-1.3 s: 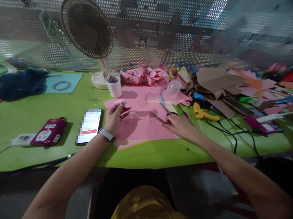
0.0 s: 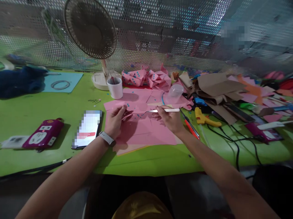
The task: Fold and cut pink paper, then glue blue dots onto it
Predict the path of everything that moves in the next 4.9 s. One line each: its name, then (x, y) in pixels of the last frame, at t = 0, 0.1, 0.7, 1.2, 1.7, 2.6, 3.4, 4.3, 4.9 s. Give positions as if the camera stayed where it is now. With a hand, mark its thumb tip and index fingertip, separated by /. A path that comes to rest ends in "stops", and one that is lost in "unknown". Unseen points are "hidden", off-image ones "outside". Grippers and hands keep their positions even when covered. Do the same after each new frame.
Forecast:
metal tweezers: (164, 111) (162, 110) (158, 117) (155, 117) (155, 118) (155, 118) (155, 118) (160, 118) (162, 117)
right hand: (157, 108)/(155, 111) (155, 107)/(153, 111) (151, 116)/(148, 115) (151, 116)/(147, 115) (150, 118)/(146, 116) (150, 118)/(146, 115) (150, 118)/(146, 116) (151, 116)/(149, 113) (153, 115)/(151, 113)

